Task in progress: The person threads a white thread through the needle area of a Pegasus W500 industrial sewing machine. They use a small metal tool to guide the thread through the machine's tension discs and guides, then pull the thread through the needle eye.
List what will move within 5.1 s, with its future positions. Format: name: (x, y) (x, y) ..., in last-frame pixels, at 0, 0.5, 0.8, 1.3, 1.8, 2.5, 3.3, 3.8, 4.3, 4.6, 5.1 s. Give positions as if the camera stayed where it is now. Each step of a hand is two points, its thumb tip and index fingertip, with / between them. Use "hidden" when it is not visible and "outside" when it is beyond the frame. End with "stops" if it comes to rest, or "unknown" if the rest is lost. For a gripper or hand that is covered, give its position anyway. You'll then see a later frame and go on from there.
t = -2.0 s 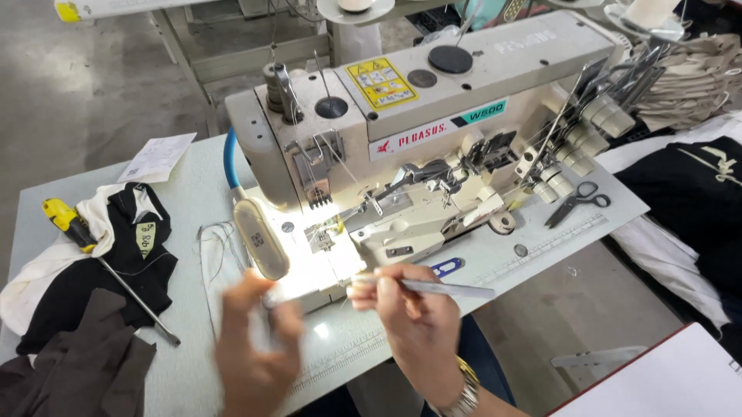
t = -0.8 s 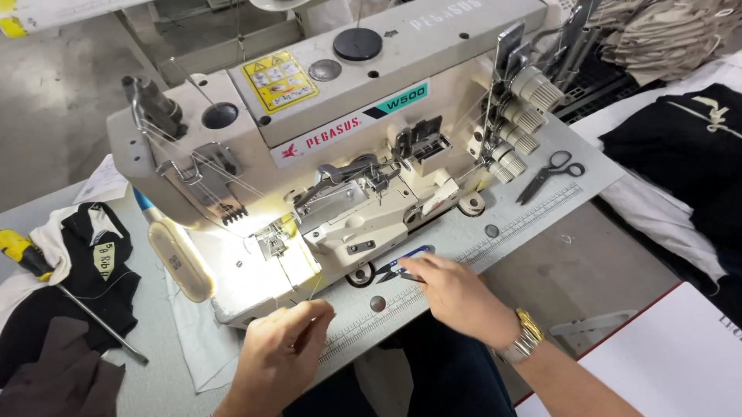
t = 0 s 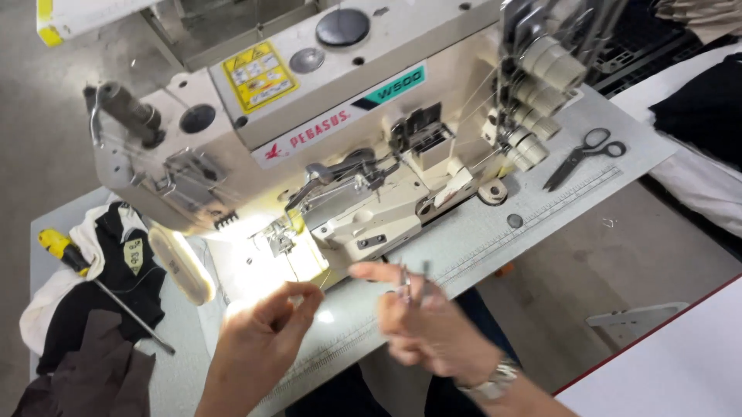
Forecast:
metal tweezers: (425, 278) (416, 234) (416, 281) (343, 334) (337, 331) (409, 281) (327, 316) (309, 309) (307, 312) (312, 309) (338, 290)
blue thread snips: (408, 286) (409, 240) (395, 237) (316, 313) (313, 308) (402, 259) (418, 256) stops
white thread: (326, 278) (294, 260) (290, 262) (291, 265) (291, 266) (306, 296) (274, 270) (257, 266) (256, 266) (258, 265) (281, 263)
left hand: (315, 307)/(318, 309) (296, 279)/(303, 286) (289, 271)/(292, 288) (285, 275)/(291, 283) (288, 279)/(295, 281) (291, 304)/(281, 285) (256, 264)/(266, 255) (255, 268)/(262, 251) (253, 268)/(260, 250) (251, 271)/(248, 249) (122, 297)/(104, 293)
right hand: (381, 311)/(352, 272) (375, 241)/(393, 268) (396, 250)/(378, 268) (313, 280)/(298, 319) (309, 274)/(299, 310) (408, 266)/(413, 262) (281, 304)/(279, 297) (271, 295)/(268, 278) (268, 295)/(264, 280) (271, 301)/(273, 275) (306, 277)/(306, 265)

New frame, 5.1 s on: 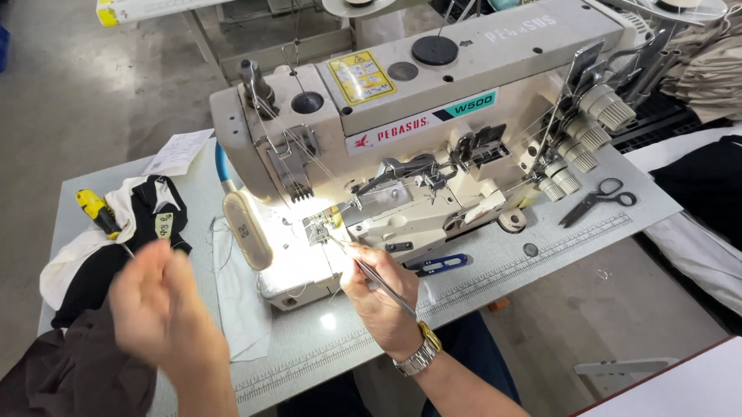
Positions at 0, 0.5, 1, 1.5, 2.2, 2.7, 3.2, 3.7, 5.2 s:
metal tweezers: (377, 279) (371, 273) (371, 270) (370, 270) (372, 270) (368, 271) (371, 272) (372, 269) (390, 239)
left hand: (183, 253)/(167, 247) (318, 239)/(304, 233) (309, 240)/(299, 238) (313, 241)/(300, 242) (318, 235)/(307, 237) (316, 228)/(279, 255) (310, 230)/(273, 253) (310, 228)/(284, 254) (278, 242)/(278, 238)
right hand: (348, 264)/(351, 251) (345, 248)/(349, 247) (349, 247)/(351, 248) (350, 245)/(352, 246) (349, 241)/(350, 245) (349, 245)/(352, 244) (346, 246)/(350, 239) (349, 246)/(347, 235) (351, 240)/(353, 243)

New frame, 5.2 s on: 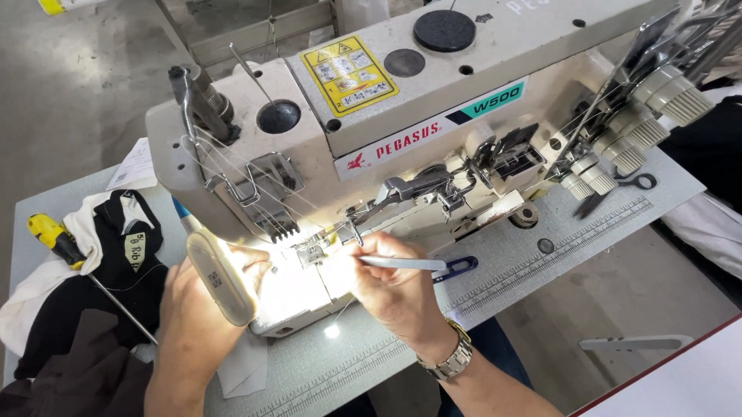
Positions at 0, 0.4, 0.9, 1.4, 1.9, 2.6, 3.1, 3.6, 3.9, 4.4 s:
metal tweezers: (392, 263) (426, 333) (324, 297) (368, 313) (373, 354) (463, 308) (486, 288) (400, 399) (388, 383) (382, 351)
blue thread snips: (452, 269) (452, 269) (452, 269) (452, 269) (452, 269) (450, 276) (482, 263) (358, 366) (352, 338) (344, 313)
white thread: (336, 284) (348, 310) (291, 303) (318, 292) (333, 324) (354, 314) (346, 316) (337, 309) (333, 299) (316, 293)
left hand: (262, 272)/(262, 266) (214, 299)/(211, 290) (209, 349)/(214, 354) (152, 296)/(141, 282) (192, 304)/(193, 296) (349, 352)/(356, 343) (334, 329)/(333, 332) (318, 317)/(317, 322) (318, 321)/(321, 320) (307, 299)/(314, 312)
right hand: (347, 268)/(349, 272) (393, 297)/(361, 311) (302, 287)/(294, 277) (326, 309)/(315, 305) (348, 359)/(364, 378) (471, 308)/(444, 289) (491, 289)/(494, 282) (363, 345)/(355, 385) (351, 313)/(345, 352) (348, 322)/(336, 344)

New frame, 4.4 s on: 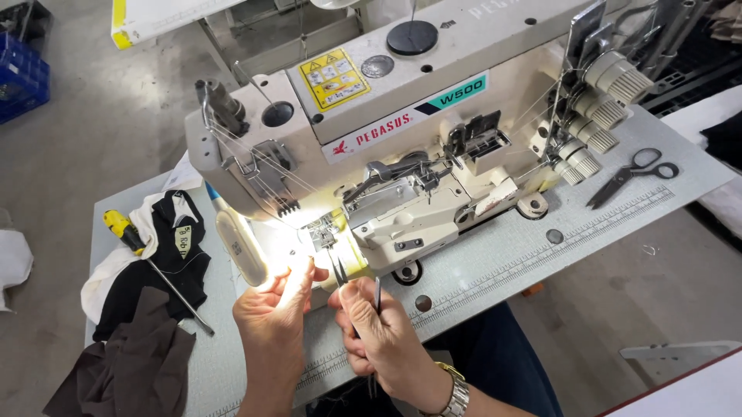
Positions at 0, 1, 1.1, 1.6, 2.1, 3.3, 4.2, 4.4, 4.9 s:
metal tweezers: (377, 313) (408, 294) (389, 310) (350, 299) (342, 300) (375, 273) (366, 267) stops
blue thread snips: (341, 276) (442, 266) stops
white thread: (320, 262) (313, 250) (322, 252) (302, 249) (296, 251) (322, 250) (330, 251) (327, 251) (323, 253)
left hand: (312, 266)/(318, 278) (298, 260)/(301, 247) (299, 255)/(308, 246) (297, 255)/(319, 241) (290, 254)/(313, 242) (296, 240)/(291, 233) (311, 235)/(313, 243) (322, 237)/(311, 238) (321, 247)/(309, 238)
right hand: (346, 286)/(338, 306) (375, 295)/(378, 281) (341, 294)/(342, 282) (319, 281)/(321, 261) (308, 283)/(310, 263) (351, 259)/(343, 243) (350, 251)/(339, 242) (339, 245)/(338, 243) (340, 247)/(339, 244)

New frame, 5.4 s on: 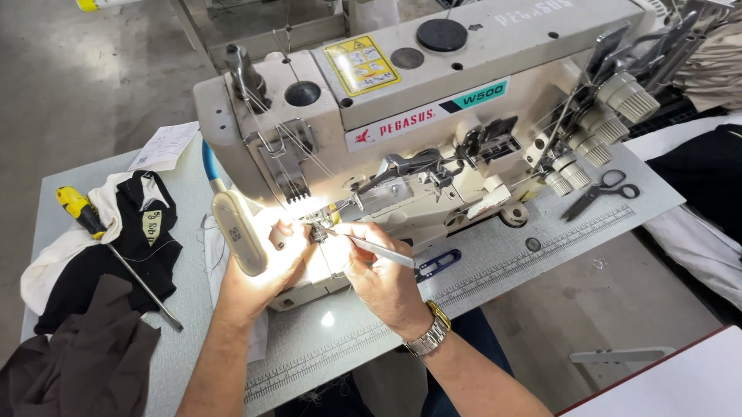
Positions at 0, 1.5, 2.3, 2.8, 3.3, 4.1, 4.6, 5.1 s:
metal tweezers: (373, 248) (371, 245) (367, 253) (365, 256) (360, 256) (362, 259) (361, 256) (355, 253)
white thread: (325, 244) (321, 248) (320, 248) (320, 248) (316, 246) (316, 242) (310, 239) (306, 234)
left hand: (306, 238)/(297, 235) (319, 242)/(305, 234) (317, 246)/(300, 232) (313, 244)/(298, 234) (305, 237)/(289, 234) (305, 240)/(276, 249) (290, 231)/(271, 230) (277, 226)/(266, 213)
right hand: (343, 244)/(340, 234) (339, 241)/(334, 230) (335, 240)/(334, 226) (333, 241)/(334, 229) (329, 242)/(331, 228) (331, 246)/(330, 227) (332, 241)/(327, 228) (324, 238)/(325, 224)

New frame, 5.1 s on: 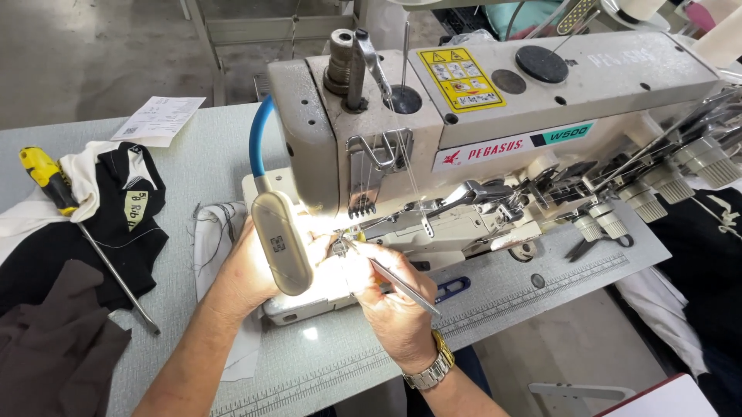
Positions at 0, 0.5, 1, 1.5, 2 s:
metal tweezers: (394, 280) (423, 292) (454, 308) (382, 311) (422, 345)
white thread: (342, 253) (361, 256) (389, 293) (349, 285) (363, 294)
left hand: (300, 235)/(291, 220) (249, 198)/(248, 193) (267, 216)/(254, 203) (277, 309)/(278, 314) (394, 323)/(397, 319)
right hand: (361, 259)/(364, 244) (393, 274)/(397, 255) (435, 297)/(416, 291) (370, 310)/(387, 298) (383, 353)/(401, 372)

